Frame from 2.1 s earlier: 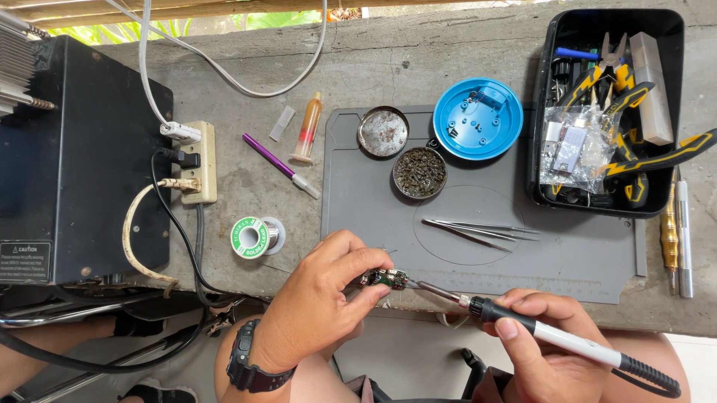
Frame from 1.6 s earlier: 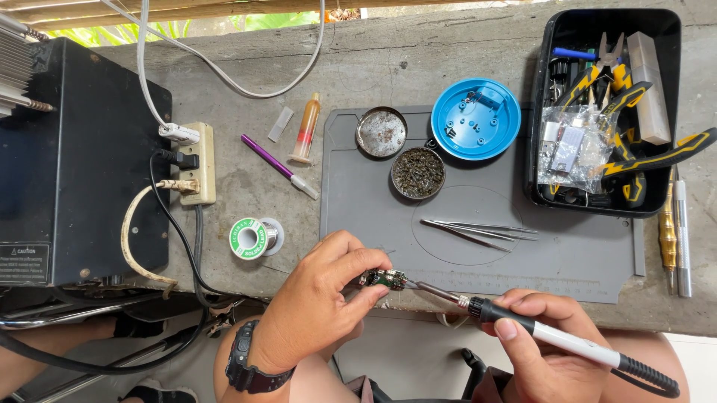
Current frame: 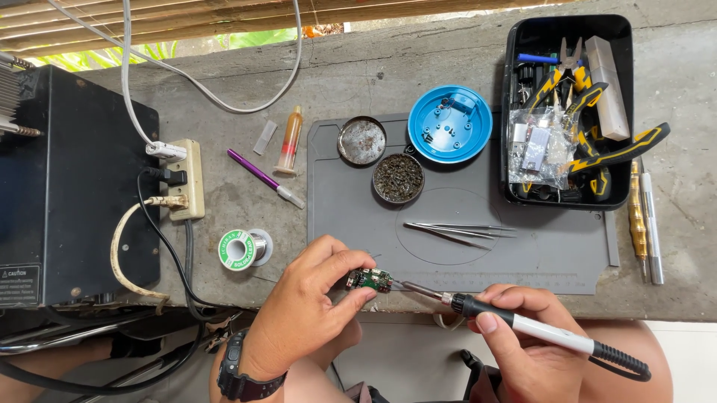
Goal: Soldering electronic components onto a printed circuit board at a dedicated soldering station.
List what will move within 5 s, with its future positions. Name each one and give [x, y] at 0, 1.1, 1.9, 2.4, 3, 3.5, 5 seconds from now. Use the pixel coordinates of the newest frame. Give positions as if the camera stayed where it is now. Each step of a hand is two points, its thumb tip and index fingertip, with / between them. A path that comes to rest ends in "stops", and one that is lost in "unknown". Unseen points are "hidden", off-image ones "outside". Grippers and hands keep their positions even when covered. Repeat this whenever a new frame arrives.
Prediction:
small green circuit board: [369, 280] [370, 280] [369, 280] [372, 282] [352, 278] [337, 318] [348, 281]
white and black soldering iron: [521, 324] [521, 324] [521, 325] [531, 326] [488, 351] [409, 332] [429, 298]
left hand: [368, 290]/[372, 268] [368, 290]/[374, 269] [368, 290]/[373, 269] [368, 290]/[373, 270] [349, 286]/[355, 250] [335, 311]/[341, 283] [321, 269]/[355, 243]
right hand: [484, 316]/[498, 307] [482, 315]/[497, 309] [483, 315]/[498, 309] [492, 319]/[507, 308] [448, 331]/[445, 320] [362, 333]/[372, 311] [378, 285]/[392, 267]

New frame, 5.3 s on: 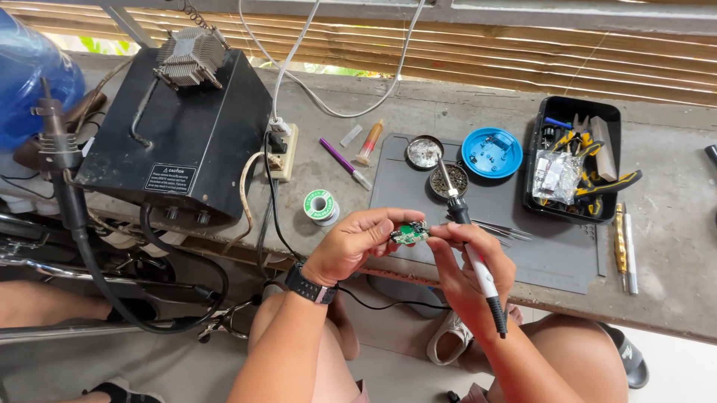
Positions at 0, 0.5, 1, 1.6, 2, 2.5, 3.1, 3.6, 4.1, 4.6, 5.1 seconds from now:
white and black soldering iron: [473, 253] [472, 253] [478, 250] [477, 250] [480, 251] [477, 251] [477, 253] [475, 253] [472, 258] [471, 256] [534, 222]
left hand: [391, 220]/[417, 213] [391, 221]/[415, 209] [398, 235]/[413, 215] [396, 242]/[403, 203] [398, 237]/[410, 219] [398, 239]/[407, 219] [399, 237]/[406, 224] stops
right hand: [432, 243]/[451, 223] [429, 247]/[452, 229] [434, 243]/[458, 225] [434, 245]/[462, 228] [436, 245]/[463, 228] [435, 247]/[462, 229] [434, 247]/[461, 230] [433, 249]/[457, 231] [430, 248]/[454, 233] [430, 249]/[449, 234] [508, 210]/[518, 198]

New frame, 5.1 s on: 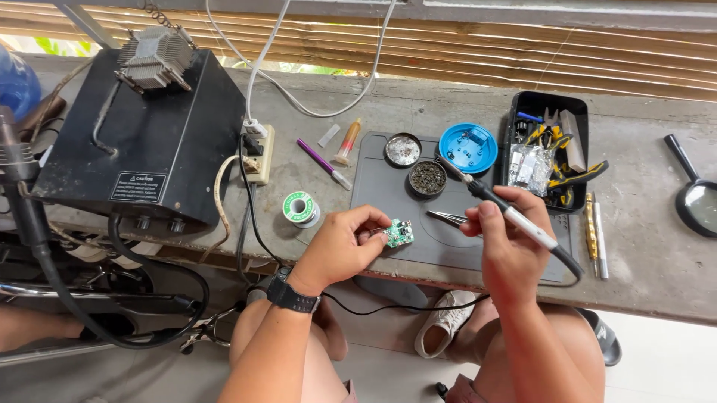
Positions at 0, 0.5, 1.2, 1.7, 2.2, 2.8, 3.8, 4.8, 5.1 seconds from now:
white and black soldering iron: [511, 214] [489, 207] [482, 207] [503, 224] [492, 251] [480, 258] [475, 259] stops
left hand: [381, 238]/[388, 226] [382, 230]/[391, 217] [371, 220]/[375, 222] [365, 232]/[364, 236] [370, 237]/[369, 239] stops
right hand: [486, 203]/[495, 191] [466, 196]/[475, 190] [459, 196]/[468, 190] [478, 212]/[484, 205] [469, 237]/[471, 239] [458, 244]/[462, 245] [452, 245]/[457, 244] stops

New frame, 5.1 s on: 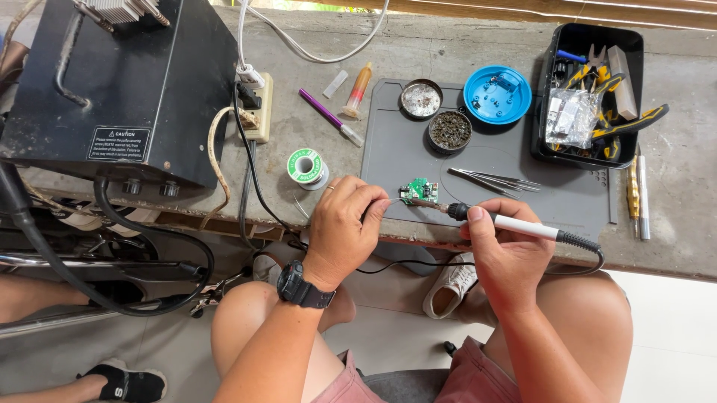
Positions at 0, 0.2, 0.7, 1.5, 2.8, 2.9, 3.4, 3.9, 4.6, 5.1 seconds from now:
thin piece of solder wire: [393, 199] [393, 200] [392, 198] [395, 199] [392, 195] [388, 185] [394, 162] stops
left hand: [388, 196]/[385, 201] [388, 197]/[385, 201] [385, 197]/[384, 199] [389, 197]/[386, 201] [384, 194]/[384, 196] [376, 187]/[380, 185] [399, 182]/[407, 182] [399, 183]/[401, 185] [399, 183]/[399, 187] [398, 185]/[397, 190]

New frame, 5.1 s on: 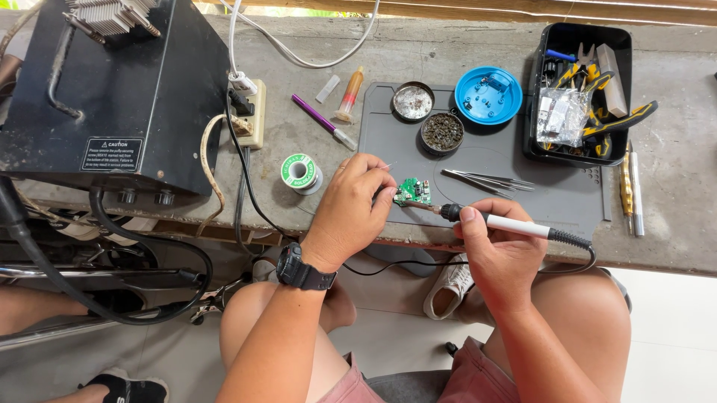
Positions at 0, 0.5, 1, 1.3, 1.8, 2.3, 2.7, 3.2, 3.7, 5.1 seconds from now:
white and black soldering iron: [494, 222] [495, 221] [496, 222] [495, 222] [495, 222] [494, 222] [495, 222] [494, 222] [516, 219] [499, 219]
right hand: [470, 208]/[474, 208] [468, 208]/[473, 207] [469, 208]/[473, 208] [469, 208]/[473, 208] [468, 207]/[473, 209] [469, 208]/[472, 208] [469, 208]/[473, 208] [469, 207]/[473, 208] [492, 203]/[490, 206] [474, 205]/[476, 207]

